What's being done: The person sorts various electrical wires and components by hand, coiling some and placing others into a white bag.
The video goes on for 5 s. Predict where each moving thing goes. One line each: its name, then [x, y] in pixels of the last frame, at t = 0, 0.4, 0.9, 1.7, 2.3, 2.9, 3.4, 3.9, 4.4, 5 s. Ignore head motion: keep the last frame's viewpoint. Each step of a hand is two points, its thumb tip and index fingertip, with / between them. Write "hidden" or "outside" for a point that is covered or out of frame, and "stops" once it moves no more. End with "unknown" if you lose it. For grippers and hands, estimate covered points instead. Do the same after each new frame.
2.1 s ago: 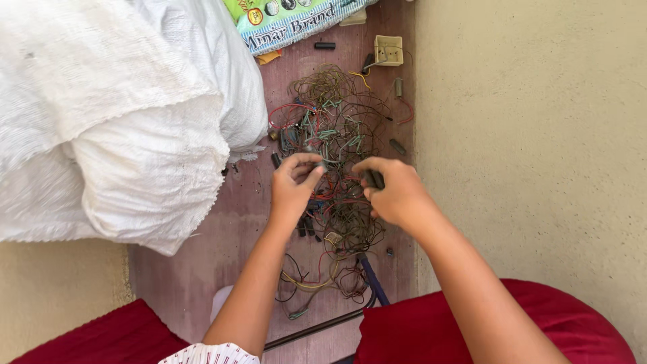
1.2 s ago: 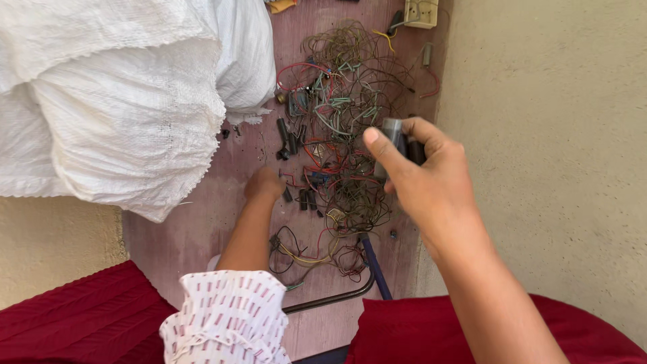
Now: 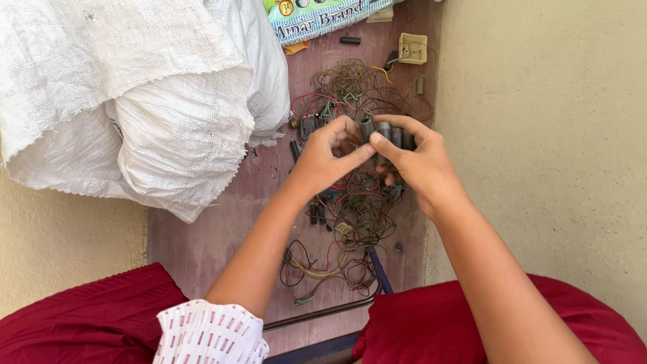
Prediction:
white woven sack: [142, 101] [142, 101] [142, 101] [142, 101] [142, 101] [142, 101] [142, 101] [142, 101] [193, 75] [226, 74]
bunch of short grey pipe pieces: [389, 136] [395, 128] [376, 177] [374, 166] [333, 208] [311, 265] [289, 261] [299, 254] [311, 246] [158, 242]
few dark grey pipe pieces: [296, 151] [296, 151] [297, 128] [312, 163] [305, 221] hidden hidden hidden hidden hidden
left hand: [371, 149]/[357, 145] [339, 136]/[336, 128] [314, 157]/[302, 125] [306, 157]/[309, 146] [277, 203]/[301, 183] [286, 236]/[306, 218] [267, 242]/[280, 226] [315, 222]/[290, 198] [168, 169]/[150, 163] [111, 151]/[90, 142]
right hand: [372, 137]/[374, 124] [375, 129]/[392, 123] [369, 178]/[373, 165] [362, 175]/[370, 162] [320, 229]/[311, 205] [324, 295]/[313, 255] [272, 277]/[298, 231] [326, 224]/[304, 212] [327, 221]/[293, 212] [127, 219]/[130, 201]

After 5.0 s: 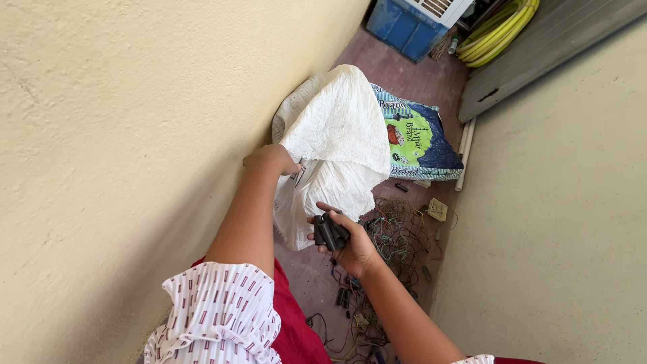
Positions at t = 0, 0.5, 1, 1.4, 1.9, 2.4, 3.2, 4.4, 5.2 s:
white woven sack: [332, 152] [337, 133] [331, 146] [324, 146] [318, 155] stops
bunch of short grey pipe pieces: [330, 233] [320, 158] hidden hidden hidden hidden hidden hidden hidden
small round brass fitting: [347, 202] [347, 202] [347, 202] [347, 202] [347, 202] [347, 202] hidden hidden [380, 251]
left hand: [299, 170]/[278, 158] [300, 102]/[317, 59] [286, 125]/[305, 99] [290, 164]/[285, 162] [364, 231]/[365, 227] [357, 222]/[353, 210] [347, 237]/[347, 236] [361, 247]/[357, 234] [426, 254]/[439, 256]
right hand: [333, 211]/[316, 203] [317, 140]/[312, 138] [365, 149]/[358, 148] [423, 260]/[422, 249] [458, 252]/[459, 237] [442, 260]/[444, 245] [437, 272]/[438, 252] [426, 279]/[426, 257] [438, 278]/[431, 247]

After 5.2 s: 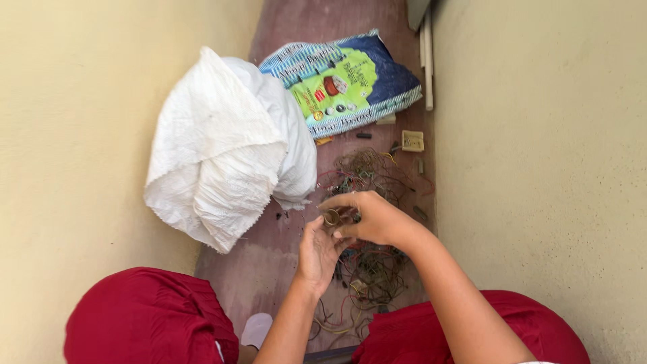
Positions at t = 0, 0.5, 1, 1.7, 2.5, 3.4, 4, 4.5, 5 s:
white woven sack: [227, 150] [223, 145] [242, 133] [216, 141] [212, 154] stops
small round brass fitting: [332, 216] [359, 216] [308, 236] hidden hidden hidden hidden hidden hidden
long olive-grey wire: hidden hidden hidden hidden hidden [349, 238] [330, 219] [291, 222] [327, 228]
left hand: [317, 216]/[344, 210] [206, 196]/[193, 180] [186, 155]/[174, 142] [97, 135]/[97, 97] [314, 242]/[322, 229] [344, 238]/[351, 235] [325, 215]/[317, 203] [233, 291]/[205, 301] outside
right hand: [336, 237]/[321, 206] [342, 239]/[340, 225] [265, 233]/[264, 241] [227, 168]/[228, 158] [380, 213]/[383, 196] [389, 193]/[390, 178] [366, 248]/[362, 221] [330, 289]/[330, 249] [353, 233]/[349, 219]

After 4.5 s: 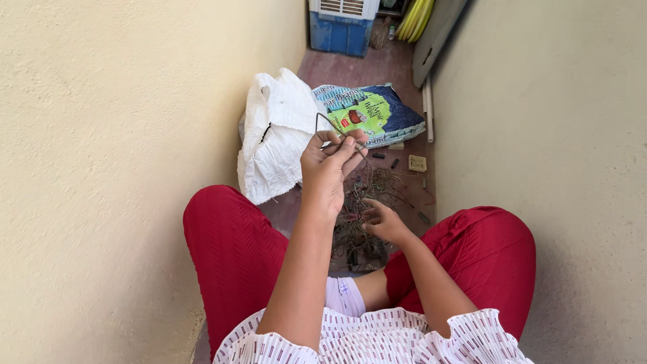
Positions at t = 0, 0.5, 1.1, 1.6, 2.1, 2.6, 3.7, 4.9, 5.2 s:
long olive-grey wire: [356, 150] [383, 140] [397, 161] [390, 240] [418, 186] [361, 127] [352, 129] [453, 85] [483, 108]
left hand: [352, 138]/[340, 140] [364, 123]/[354, 124] [383, 135]/[371, 111] [336, 186]/[336, 181] [323, 184]/[324, 178] [305, 178]/[310, 178] [315, 194]/[322, 190] [325, 218]/[325, 222] [332, 212]/[334, 217]
right hand: [363, 227]/[363, 201] [384, 181]/[379, 176] [385, 184]/[379, 188] [412, 181]/[398, 179] [430, 121]/[407, 117] [387, 93]/[390, 94] [382, 141]/[381, 152] [461, 108]/[452, 110] [445, 105]/[435, 106]

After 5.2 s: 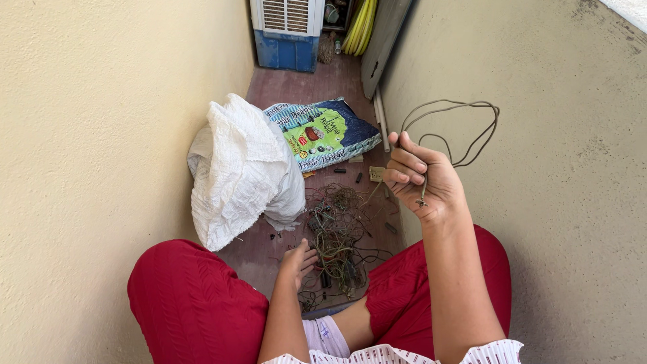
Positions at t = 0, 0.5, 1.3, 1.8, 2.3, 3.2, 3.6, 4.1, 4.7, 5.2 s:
long olive-grey wire: [445, 136] [395, 128] [341, 187] [404, 129] [408, 145] [458, 106] [476, 87] [485, 84] [414, 130] [350, 161]
tangle of coloured wires: [337, 241] [337, 241] [337, 241] [343, 217] [345, 230] [340, 237] [337, 236] [335, 236] [341, 230] [341, 230]
left hand: [306, 241]/[309, 246] [317, 239]/[317, 244] [323, 184]/[342, 178] [331, 216]/[310, 197] [346, 212]/[353, 224] [245, 253]/[246, 260] [244, 263]/[245, 264] [246, 254]/[247, 249] [372, 177]/[364, 166] [252, 161]/[269, 167]
right hand: [407, 135]/[397, 138] [387, 139]/[374, 152] [327, 211]/[331, 208] [376, 90]/[374, 95] [414, 115]/[415, 118] [498, 73]/[500, 75] [502, 53]/[503, 57] [491, 52]/[481, 60] [399, 109]/[393, 115] [422, 146]/[428, 143]

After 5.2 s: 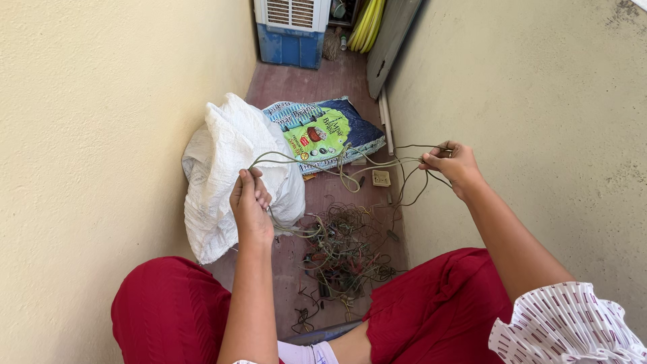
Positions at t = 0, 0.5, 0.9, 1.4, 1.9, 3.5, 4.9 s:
long olive-grey wire: [349, 170] [327, 183] [334, 174] [334, 175] [339, 169] [335, 96] [399, 119]
left hand: [243, 170]/[261, 176] [152, 218]/[169, 211] [151, 224]/[162, 210] [153, 210]/[157, 202] [178, 179]/[179, 167] unknown
right hand: [426, 154]/[432, 151] [443, 148]/[444, 148] [523, 112]/[508, 113] [506, 106]/[493, 117] [490, 107]/[483, 110] [327, 199]/[329, 212] [409, 115]/[404, 123]

